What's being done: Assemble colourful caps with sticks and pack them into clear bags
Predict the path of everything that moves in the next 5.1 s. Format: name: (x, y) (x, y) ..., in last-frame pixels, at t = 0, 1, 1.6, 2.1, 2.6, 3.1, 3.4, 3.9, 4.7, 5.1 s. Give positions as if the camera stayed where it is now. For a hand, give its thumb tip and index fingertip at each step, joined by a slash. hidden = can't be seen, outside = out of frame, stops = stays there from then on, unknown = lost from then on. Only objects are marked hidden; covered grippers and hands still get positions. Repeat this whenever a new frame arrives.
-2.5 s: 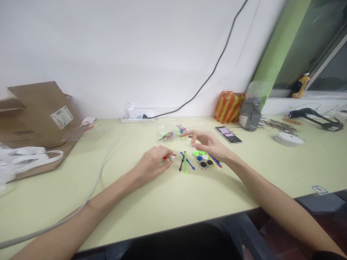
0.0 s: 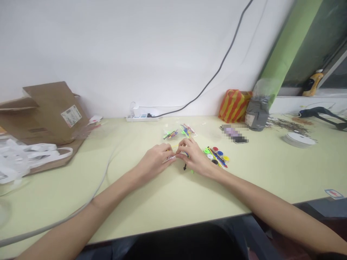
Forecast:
green round cap: (207, 152) hidden hidden (196, 151) (176, 156) (175, 154) (176, 154) (178, 158) (176, 156) (175, 155)
green arrow stick: (191, 170) (191, 170) (191, 170) (191, 170) (191, 170) (190, 166) (184, 163) (176, 157) (173, 153) (172, 154)
black arrow stick: (185, 165) (185, 165) (185, 165) (185, 165) (185, 165) (185, 165) (182, 158) hidden hidden hidden
left hand: (175, 158)/(176, 160) (170, 157)/(168, 160) (171, 157)/(172, 160) (174, 157)/(176, 159) (177, 160)/(178, 158) (175, 157)/(177, 158) (177, 160)/(173, 161) (182, 165)/(169, 167) (179, 160)/(174, 165) (178, 159)/(172, 164)
right hand: (177, 155)/(177, 158) (191, 150)/(187, 155) (202, 151)/(202, 153) (201, 149)/(198, 153) (178, 155)/(175, 158) (192, 163)/(190, 166) (187, 160)/(185, 164) (175, 152)/(178, 153) (175, 151)/(177, 156) (177, 152)/(173, 152)

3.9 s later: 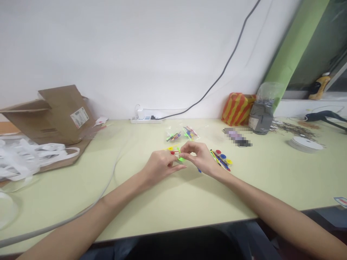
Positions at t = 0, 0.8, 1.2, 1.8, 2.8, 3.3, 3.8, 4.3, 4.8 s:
green round cap: (181, 160) (180, 157) (178, 157) (178, 156) (180, 155) (176, 165) (177, 164) (175, 165) (170, 160)
green arrow stick: (180, 158) (177, 155) (175, 155) (177, 154) (178, 153) (175, 163) (181, 166) (178, 168) (176, 165)
left hand: (185, 166)/(172, 169) (182, 162)/(177, 167) (181, 161)/(175, 165) (180, 159)/(175, 162) (176, 158)/(171, 160) (174, 157)/(172, 162) (176, 166)/(175, 164) (177, 166)/(179, 166) (176, 164)/(176, 165)
right hand: (178, 154)/(181, 155) (178, 153)/(180, 157) (180, 154)/(177, 154) (186, 155)/(178, 152) (182, 153)/(179, 154) (179, 162)/(175, 164) (182, 160)/(182, 164) (205, 155)/(204, 158) (206, 163)/(206, 164)

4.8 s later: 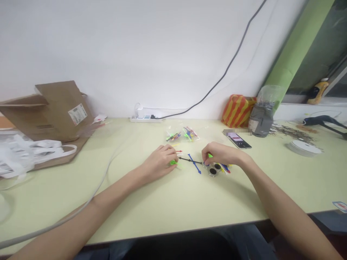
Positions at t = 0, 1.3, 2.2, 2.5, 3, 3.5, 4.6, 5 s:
blue round cap: (206, 163) (179, 156) (178, 154) (178, 154) (178, 154) (178, 155) (181, 163) (181, 167)
blue arrow stick: (195, 164) (195, 164) (194, 164) (192, 161) (194, 146) (194, 139) (183, 159) (182, 163)
black arrow stick: (190, 160) (190, 160) (190, 160) (190, 160) (188, 147) (190, 150) stops
right hand: (206, 165)/(206, 165) (197, 162)/(196, 165) (197, 163)/(194, 167) (193, 160)/(192, 162) (193, 145)/(195, 147) (193, 140)/(196, 143) (183, 157)/(185, 173) (182, 161)/(186, 176)

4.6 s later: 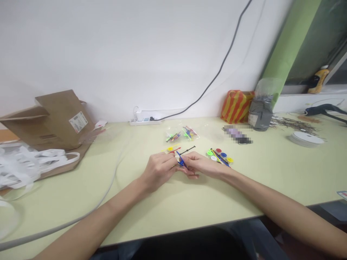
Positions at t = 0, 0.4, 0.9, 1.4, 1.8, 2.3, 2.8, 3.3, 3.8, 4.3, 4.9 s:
green arrow stick: hidden hidden hidden hidden (173, 162) (180, 162) stops
blue round cap: (181, 163) (182, 167) (177, 154) (177, 164) (175, 176) (177, 174) (177, 175) (179, 175) (174, 167) stops
blue arrow stick: (182, 160) (181, 164) (176, 152) (175, 162) (175, 176) (180, 170) (181, 171) (183, 171) (177, 166) stops
black round cap: (214, 169) (214, 169) (214, 169) (214, 169) (214, 169) (214, 169) (214, 169) (211, 167) (195, 157) (178, 157) (175, 157)
left hand: (182, 163)/(175, 170) (180, 164)/(176, 170) (178, 160)/(177, 157) (167, 149)/(172, 147) (170, 154)/(176, 154) (183, 177)/(173, 174) (180, 175)/(174, 177) (181, 177)/(176, 177) (178, 165)/(179, 167) (181, 162)/(180, 159) (175, 159)/(176, 158)
right hand: (182, 157)/(186, 172) (181, 161)/(187, 176) (180, 152)/(180, 156) (179, 164)/(181, 166) (177, 179)/(178, 174) (204, 146)/(203, 147) (199, 152)/(198, 152) (214, 169)/(213, 164) (198, 158)/(197, 158) (180, 159)/(181, 158) (193, 156)/(185, 154)

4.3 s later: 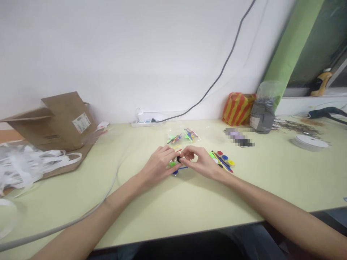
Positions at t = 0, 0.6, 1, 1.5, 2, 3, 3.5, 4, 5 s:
black round cap: (179, 159) (176, 158) (177, 158) (179, 160) (179, 157) (178, 156) (181, 159) (181, 158) (185, 180)
black arrow stick: (189, 152) (187, 152) (190, 158) (183, 145) (179, 156) (179, 154) (182, 156) (180, 156) (188, 178)
left hand: (182, 164)/(181, 161) (176, 161)/(176, 160) (177, 161)/(180, 158) (178, 161)/(179, 161) (184, 162)/(184, 157) (184, 160)/(181, 156) (185, 162)/(185, 159) (184, 161)/(185, 159) (187, 184)/(184, 184)
right hand: (181, 161)/(182, 160) (194, 158)/(186, 156) (194, 156)/(192, 158) (187, 149)/(189, 149) (181, 156)/(182, 158) (186, 160)/(180, 157) (184, 161)/(180, 158) (185, 159)/(179, 157) (193, 147)/(187, 148)

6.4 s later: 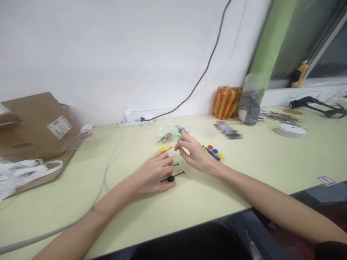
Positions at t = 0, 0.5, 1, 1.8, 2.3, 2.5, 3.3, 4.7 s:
black round cap: (171, 178) (168, 174) stops
black arrow stick: (173, 176) (170, 171) (170, 168) (165, 172) stops
clear plastic bag: hidden hidden hidden (191, 107) (167, 138) (165, 140) (169, 140) (159, 142)
left hand: (175, 182)/(168, 179) (171, 176)/(165, 176) (170, 171)/(163, 171) (163, 153)/(166, 154) (157, 149)/(163, 137) (151, 145)/(161, 138) (161, 153)/(170, 138) (152, 149)/(151, 133)
right hand: (181, 148)/(176, 153) (182, 147)/(176, 153) (197, 134)/(195, 127) (194, 130)/(193, 117) (173, 161)/(159, 157) (182, 146)/(173, 149) (178, 150)/(173, 153) (180, 169)/(178, 173)

